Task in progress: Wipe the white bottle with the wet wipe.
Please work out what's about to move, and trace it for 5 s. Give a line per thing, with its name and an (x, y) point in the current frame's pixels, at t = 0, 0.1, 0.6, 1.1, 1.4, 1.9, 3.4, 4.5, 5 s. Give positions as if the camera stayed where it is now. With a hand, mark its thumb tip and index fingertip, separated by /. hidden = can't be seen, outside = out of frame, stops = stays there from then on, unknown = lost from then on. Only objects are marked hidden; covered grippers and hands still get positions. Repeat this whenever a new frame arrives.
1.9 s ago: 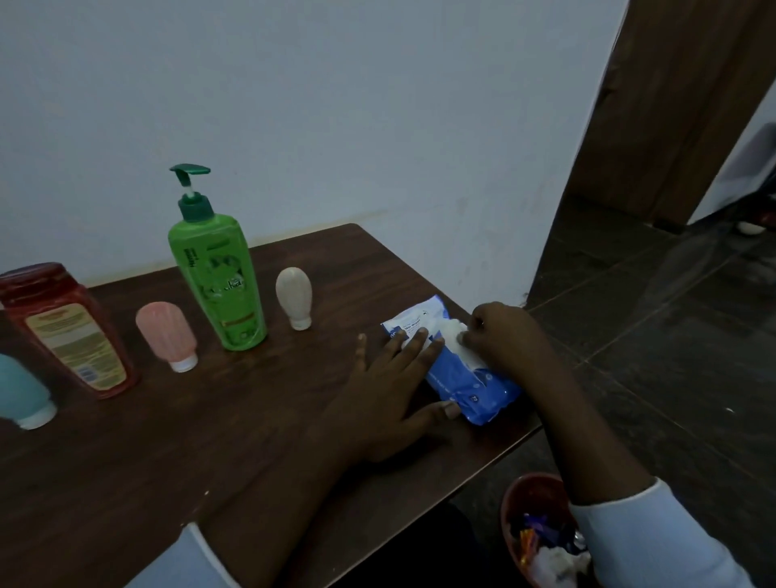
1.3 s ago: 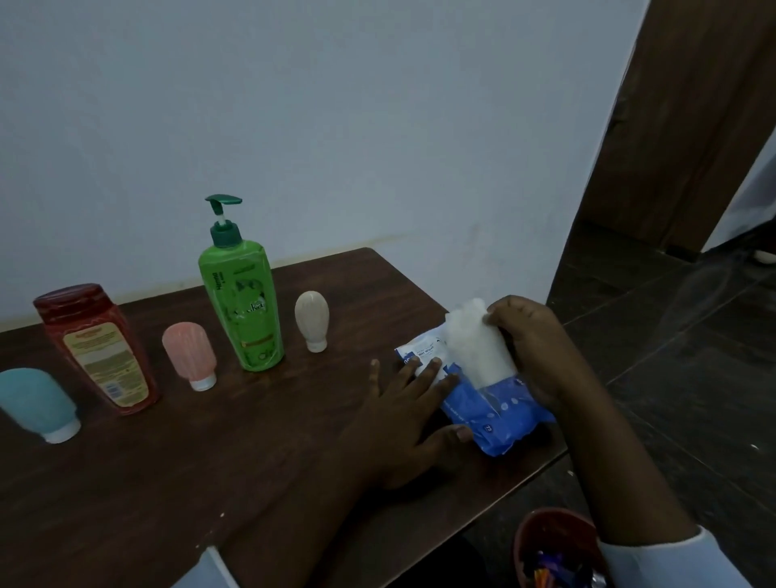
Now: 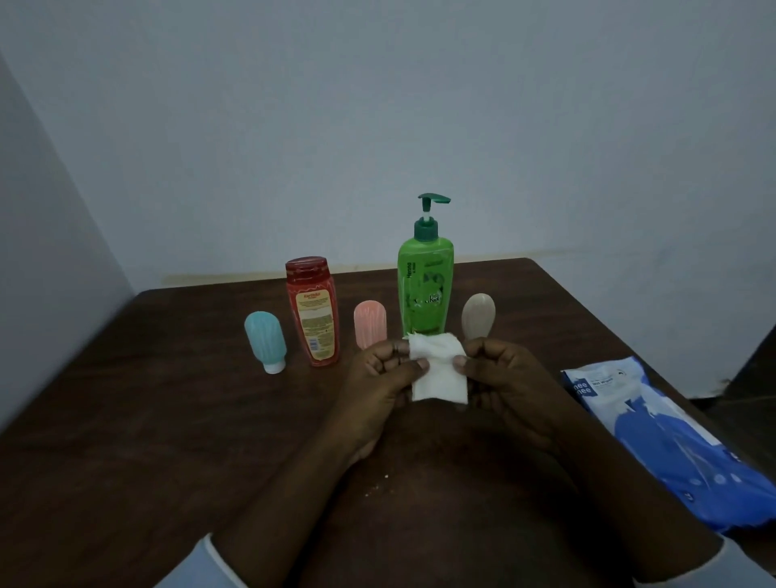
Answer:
white wet wipe: (438, 367) (440, 361) (441, 372) (484, 337) (543, 313) (538, 311) (359, 417) (371, 420) (362, 412)
small white squeeze bottle: (478, 316) (478, 316) (478, 316) (478, 316) (478, 316) (480, 320) (368, 435) stops
left hand: (420, 368)/(423, 350) (419, 368)/(422, 353) (410, 352)/(426, 352) (429, 384)/(431, 364) (468, 352)/(453, 360) (491, 343)/(466, 347) (332, 418)/(352, 394) stops
right hand: (457, 362)/(449, 359) (461, 363)/(455, 357) (475, 361)/(463, 362) (502, 336)/(501, 329) (555, 315)/(554, 312) (549, 312)/(547, 309) (378, 422)/(365, 414) (379, 421)/(370, 417) (372, 413)/(366, 411)

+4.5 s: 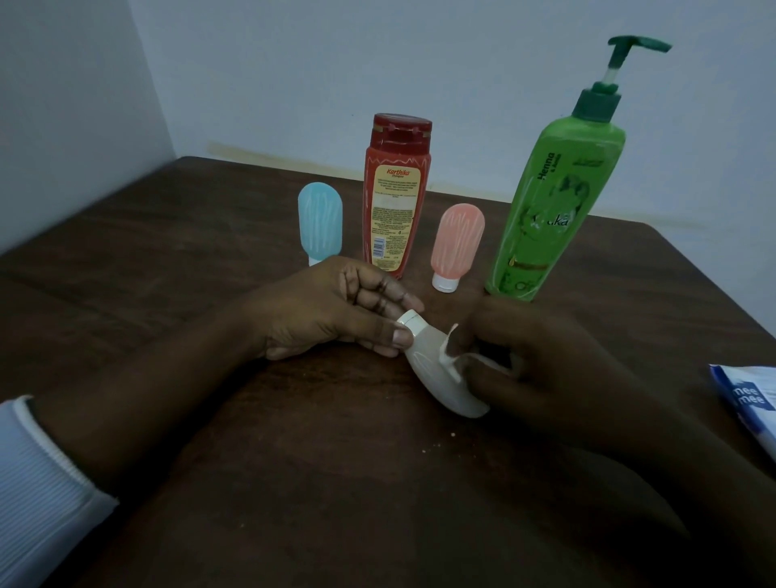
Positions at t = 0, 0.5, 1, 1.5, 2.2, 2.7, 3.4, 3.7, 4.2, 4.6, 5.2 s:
white wet wipe: (452, 355) (442, 341) (431, 332) (444, 339) (420, 347) (448, 330) (472, 345) (457, 334) (466, 341) (484, 357) (495, 394)
small white squeeze bottle: (439, 370) (445, 368) (442, 366) (441, 366) (424, 364) (451, 365) (456, 363) stops
left hand: (393, 341)/(416, 314) (394, 344)/(417, 312) (400, 337)/(420, 312) (399, 330)/(416, 313) (399, 330)/(416, 312) (399, 342)/(422, 310) (402, 339)/(425, 307) (403, 336)/(424, 305) (404, 334)/(423, 305) (404, 331)/(424, 305) (405, 326)/(423, 307)
right hand: (460, 360)/(448, 352) (452, 347)/(444, 343) (445, 335)/(438, 330) (452, 344)/(451, 339) (435, 359)/(429, 352) (460, 323)/(450, 317) (486, 329)/(475, 330) (470, 329)/(454, 321) (478, 336)/(466, 335) (498, 353)/(482, 352) (507, 386)/(487, 387)

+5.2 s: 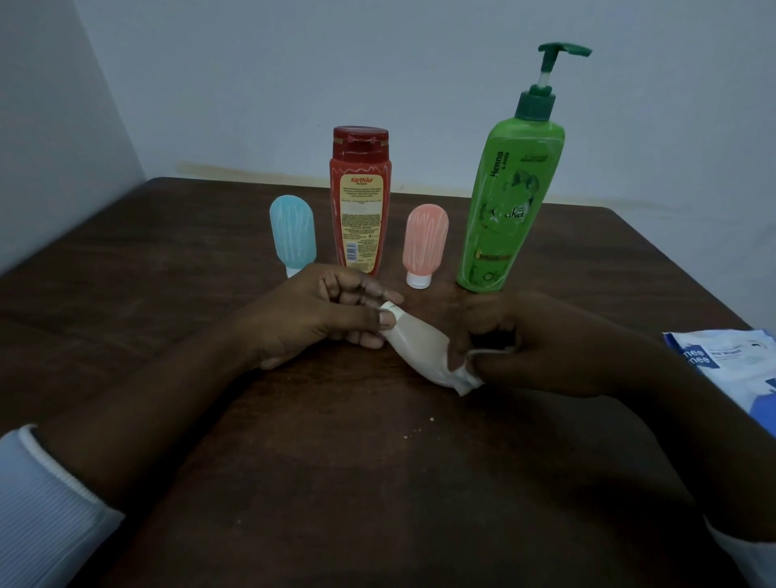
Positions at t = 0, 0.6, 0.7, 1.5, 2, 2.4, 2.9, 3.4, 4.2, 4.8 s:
white wet wipe: (467, 377) (466, 367) (434, 323) (412, 345) (438, 322) (421, 357) (446, 313) (450, 360) (467, 328) (444, 320)
small white squeeze bottle: (423, 347) (420, 346) (424, 348) (399, 334) (423, 349) (403, 334) (418, 352) (412, 350) (411, 320) (430, 358)
left hand: (380, 323)/(397, 303) (384, 317)/(400, 304) (385, 314)/(401, 303) (387, 313)/(395, 311) (391, 310)/(396, 314) (391, 309)/(394, 316) (387, 312)/(403, 304) (387, 305)/(401, 304) (371, 286)/(390, 282) (392, 308)/(411, 282)
right hand: (478, 369)/(459, 372) (475, 338)/(457, 339) (461, 319)/(439, 317) (431, 351)/(409, 351) (459, 323)/(439, 324) (438, 373)/(423, 375) (469, 317)/(444, 314) (463, 365)/(442, 363) (471, 333)/(470, 331) (458, 322)/(438, 316)

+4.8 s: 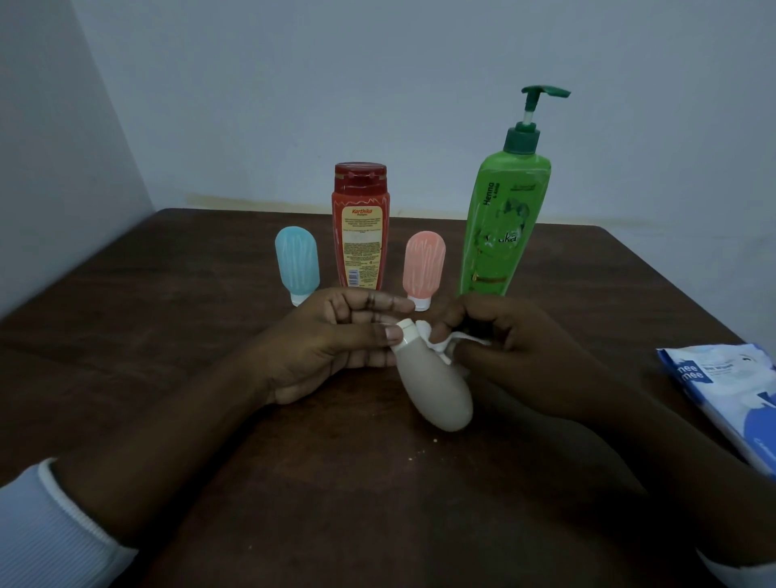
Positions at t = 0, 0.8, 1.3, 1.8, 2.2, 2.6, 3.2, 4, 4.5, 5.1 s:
white wet wipe: (444, 343) (486, 291) (467, 303) (443, 350) (409, 351) (402, 342) (402, 357) (397, 344) (421, 338) (442, 348)
small white squeeze bottle: (432, 379) (419, 293) (409, 366) (415, 368) (418, 374) (418, 374) (413, 378) (419, 378) stops
left hand: (393, 333)/(411, 307) (368, 294)/(384, 279) (389, 303)/(388, 333) (390, 323)/(399, 327) (386, 330)/(400, 327) (384, 331)/(398, 328) (387, 330)/(399, 331) (388, 329)/(401, 334) (388, 333)/(404, 331) (386, 339)/(404, 327)
right hand: (458, 344)/(438, 340) (469, 313)/(482, 288) (464, 313)/(466, 293) (453, 363)/(434, 356) (447, 375)/(421, 368) (434, 366)/(413, 359) (425, 381)/(408, 374) (416, 369)/(399, 354) (446, 338)/(425, 330) (466, 338)/(441, 335)

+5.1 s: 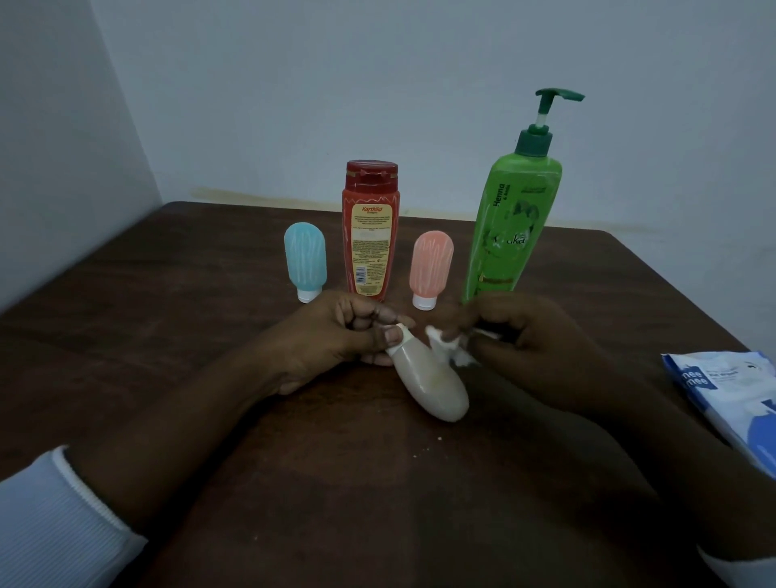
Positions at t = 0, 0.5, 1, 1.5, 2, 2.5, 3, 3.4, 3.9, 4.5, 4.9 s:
white wet wipe: (449, 347) (480, 414) (473, 419) (444, 406) (397, 350) (417, 340) (442, 381) (440, 339) (474, 310) (447, 299) (463, 321)
small white squeeze bottle: (428, 376) (428, 378) (425, 376) (416, 369) (425, 382) (426, 374) (419, 374) (430, 373) (417, 310) (420, 293) (398, 284)
left hand: (392, 336)/(410, 325) (390, 340)/(407, 327) (394, 330)/(408, 329) (397, 324)/(409, 328) (400, 319)/(407, 333) (404, 316)/(409, 333) (400, 318)/(411, 324) (397, 320)/(413, 301) (371, 286)/(379, 272) (418, 351)/(420, 296) (403, 311)/(406, 283)
right hand: (472, 338)/(448, 334) (488, 394)/(468, 403) (480, 407)/(464, 417) (458, 409)/(443, 417) (428, 370)/(404, 374) (444, 350)/(418, 349) (460, 373)/(449, 384) (464, 332)/(432, 332) (445, 348)/(456, 298) (460, 322)/(441, 306) (469, 326)/(455, 320)

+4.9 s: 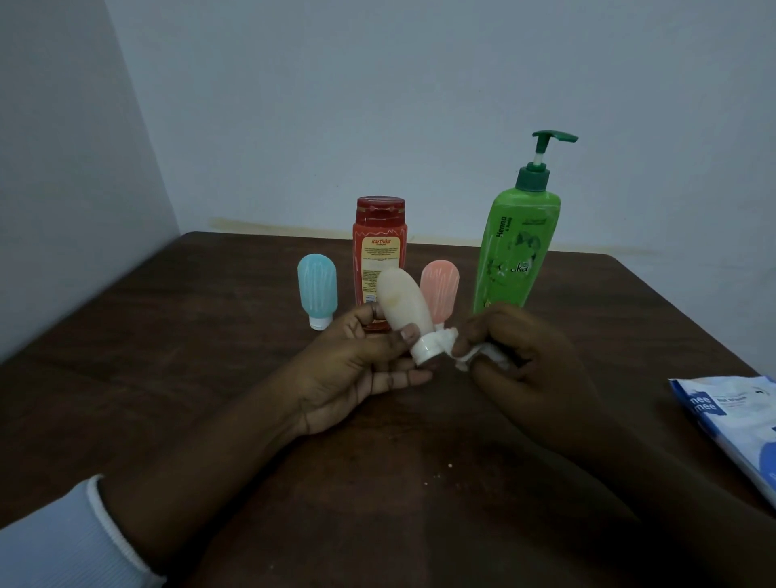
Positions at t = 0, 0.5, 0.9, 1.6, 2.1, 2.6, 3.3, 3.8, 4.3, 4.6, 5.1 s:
white wet wipe: (470, 349) (455, 339) (433, 347) (457, 339) (460, 341) (429, 347) (459, 356) (439, 319) (446, 330) (456, 327) (447, 333)
small white squeeze bottle: (407, 313) (411, 314) (398, 320) (411, 321) (408, 314) (400, 317) (403, 311) (408, 319) (414, 324) (415, 324) (424, 328)
left hand: (413, 340)/(415, 312) (415, 343)/(418, 314) (414, 342)/(427, 317) (411, 346)/(420, 305) (403, 351)/(410, 294) (409, 326)/(418, 304) (404, 309)/(412, 297) (403, 311)/(415, 305) (407, 314)/(415, 309) (408, 318)/(414, 307) (422, 349)/(423, 297)
right hand: (476, 354)/(463, 348) (477, 352)/(458, 341) (458, 370)/(434, 357) (480, 345)/(460, 331) (473, 351)/(457, 331) (452, 371)/(438, 350) (464, 349)/(452, 338) (474, 342)/(452, 314) (471, 349)/(456, 326) (478, 345)/(465, 323) (481, 346)/(465, 329)

